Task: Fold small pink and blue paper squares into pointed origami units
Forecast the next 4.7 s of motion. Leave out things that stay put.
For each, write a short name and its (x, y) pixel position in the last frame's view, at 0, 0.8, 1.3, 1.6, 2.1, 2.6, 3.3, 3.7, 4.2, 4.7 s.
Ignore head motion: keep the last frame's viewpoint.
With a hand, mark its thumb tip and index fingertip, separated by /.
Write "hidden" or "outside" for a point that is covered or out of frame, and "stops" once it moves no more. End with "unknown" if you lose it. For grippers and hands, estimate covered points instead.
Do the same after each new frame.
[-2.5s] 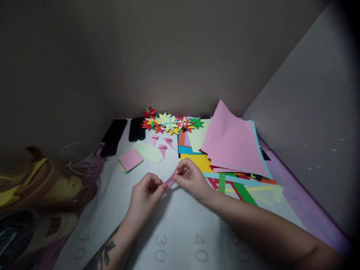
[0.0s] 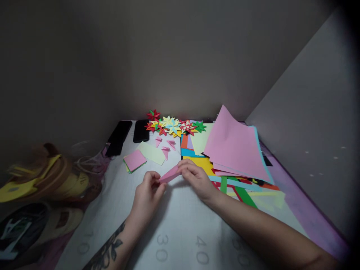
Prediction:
left hand: (164, 184)/(159, 178) (161, 181)/(155, 176) (165, 191)/(170, 191) (165, 194)/(170, 194) (162, 191)/(168, 193) (166, 192)/(170, 193) (165, 194)/(169, 194) (157, 186)/(165, 188) (163, 187)/(164, 189) (162, 183)/(161, 187)
right hand: (182, 169)/(178, 175) (175, 186)/(170, 188) (177, 184)/(174, 188) (174, 181)/(174, 186) (172, 178)/(173, 182) (172, 179)/(172, 182) (177, 176)/(178, 174) (177, 188)/(168, 191) (175, 191)/(167, 193) (176, 191)/(167, 193)

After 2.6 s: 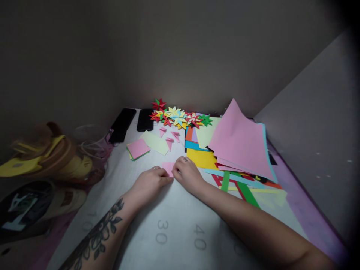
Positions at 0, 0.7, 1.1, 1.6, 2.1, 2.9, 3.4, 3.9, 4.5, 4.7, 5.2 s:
small pink paper square: (168, 169) (171, 169) (170, 169) (168, 169) (169, 168) (169, 168) (169, 169) (167, 169) (173, 170) (171, 161) (170, 169)
left hand: (168, 182)/(172, 182) (167, 183)/(171, 183) (159, 175)/(167, 177) (165, 176)/(166, 178) (164, 172)/(163, 176) (164, 172)/(164, 175) (161, 172)/(162, 172) (159, 165)/(162, 166) (169, 172)/(166, 172) (168, 171)/(167, 168) (165, 174)/(169, 173)
right hand: (174, 169)/(174, 172) (180, 167)/(181, 165) (179, 179)/(170, 180) (177, 181)/(169, 182) (177, 181)/(169, 182) (178, 182)/(168, 182) (179, 182)/(170, 185) (182, 177)/(173, 177) (174, 179)/(172, 168) (174, 175)/(167, 171) (174, 174)/(170, 174)

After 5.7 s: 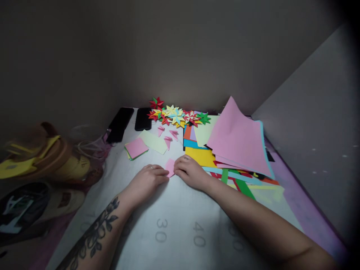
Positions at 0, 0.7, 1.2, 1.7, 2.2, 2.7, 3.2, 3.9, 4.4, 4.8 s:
left hand: (164, 181)/(171, 182) (167, 174)/(166, 180) (167, 173)/(165, 179) (166, 181)/(169, 181) (161, 175)/(167, 171) (161, 170)/(159, 158) (165, 173)/(167, 173) (167, 167)/(167, 170) (168, 166)/(167, 169) (167, 165)/(164, 165)
right hand: (175, 171)/(174, 175) (176, 165)/(176, 170) (176, 165)/(176, 169) (181, 163)/(184, 160) (181, 177)/(171, 177) (178, 176)/(168, 175) (175, 181)/(168, 181) (178, 179)/(168, 180) (176, 181)/(169, 182) (177, 181)/(170, 183)

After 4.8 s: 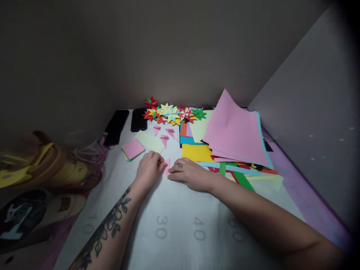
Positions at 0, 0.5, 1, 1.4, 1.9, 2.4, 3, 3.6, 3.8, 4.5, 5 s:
left hand: (165, 163)/(162, 163) (153, 158)/(154, 152) (156, 160)/(156, 153) (160, 166)/(160, 167) (163, 163)/(162, 164) (168, 166)/(160, 159) (159, 172)/(166, 173) (166, 168)/(163, 168) (168, 168)/(164, 169) (171, 170)/(168, 169) (164, 165)/(165, 168)
right hand: (175, 178)/(168, 180) (175, 178)/(168, 180) (176, 179)/(168, 181) (177, 173)/(168, 176) (175, 163)/(178, 168) (171, 167)/(176, 174) (173, 171)/(172, 169) (174, 168)/(172, 170) (174, 166)/(172, 168) (173, 167)/(174, 167) (177, 162)/(177, 161)

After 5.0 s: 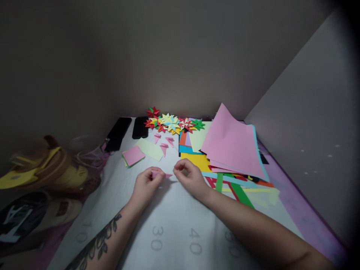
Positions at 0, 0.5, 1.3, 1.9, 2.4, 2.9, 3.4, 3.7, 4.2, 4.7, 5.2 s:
small pink paper square: (162, 175) (161, 178) (168, 180) (168, 175) stops
left hand: (162, 174)/(163, 177) (166, 176)/(165, 177) (161, 178)/(164, 180) (167, 177)/(166, 178) (168, 178)/(169, 176) (167, 179)/(170, 176) (165, 180)/(169, 175) (165, 180)/(169, 174) (165, 176)/(168, 173) stops
right hand: (175, 172)/(175, 170) (171, 175)/(171, 180) (171, 180)/(169, 181) (171, 176)/(170, 177) (170, 176)/(171, 176) (171, 177)/(168, 179) (168, 179)/(168, 179) (168, 179)/(167, 179) (170, 174)/(168, 177) (171, 176)/(167, 176) (172, 177)/(169, 178)

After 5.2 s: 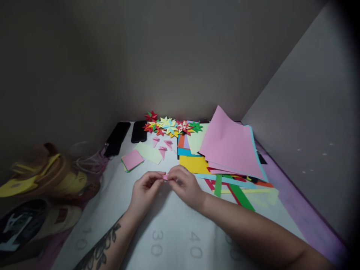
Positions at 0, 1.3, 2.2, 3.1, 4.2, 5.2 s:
left hand: (162, 178)/(162, 177) (158, 172)/(152, 170) (165, 178)/(161, 171) (165, 177)/(161, 171) (164, 177)/(160, 173) (159, 176)/(161, 171)
right hand: (170, 180)/(167, 181) (171, 175)/(174, 173) (169, 176)/(172, 175) (165, 180)/(165, 179) (168, 178)/(167, 180) (167, 178)/(169, 182)

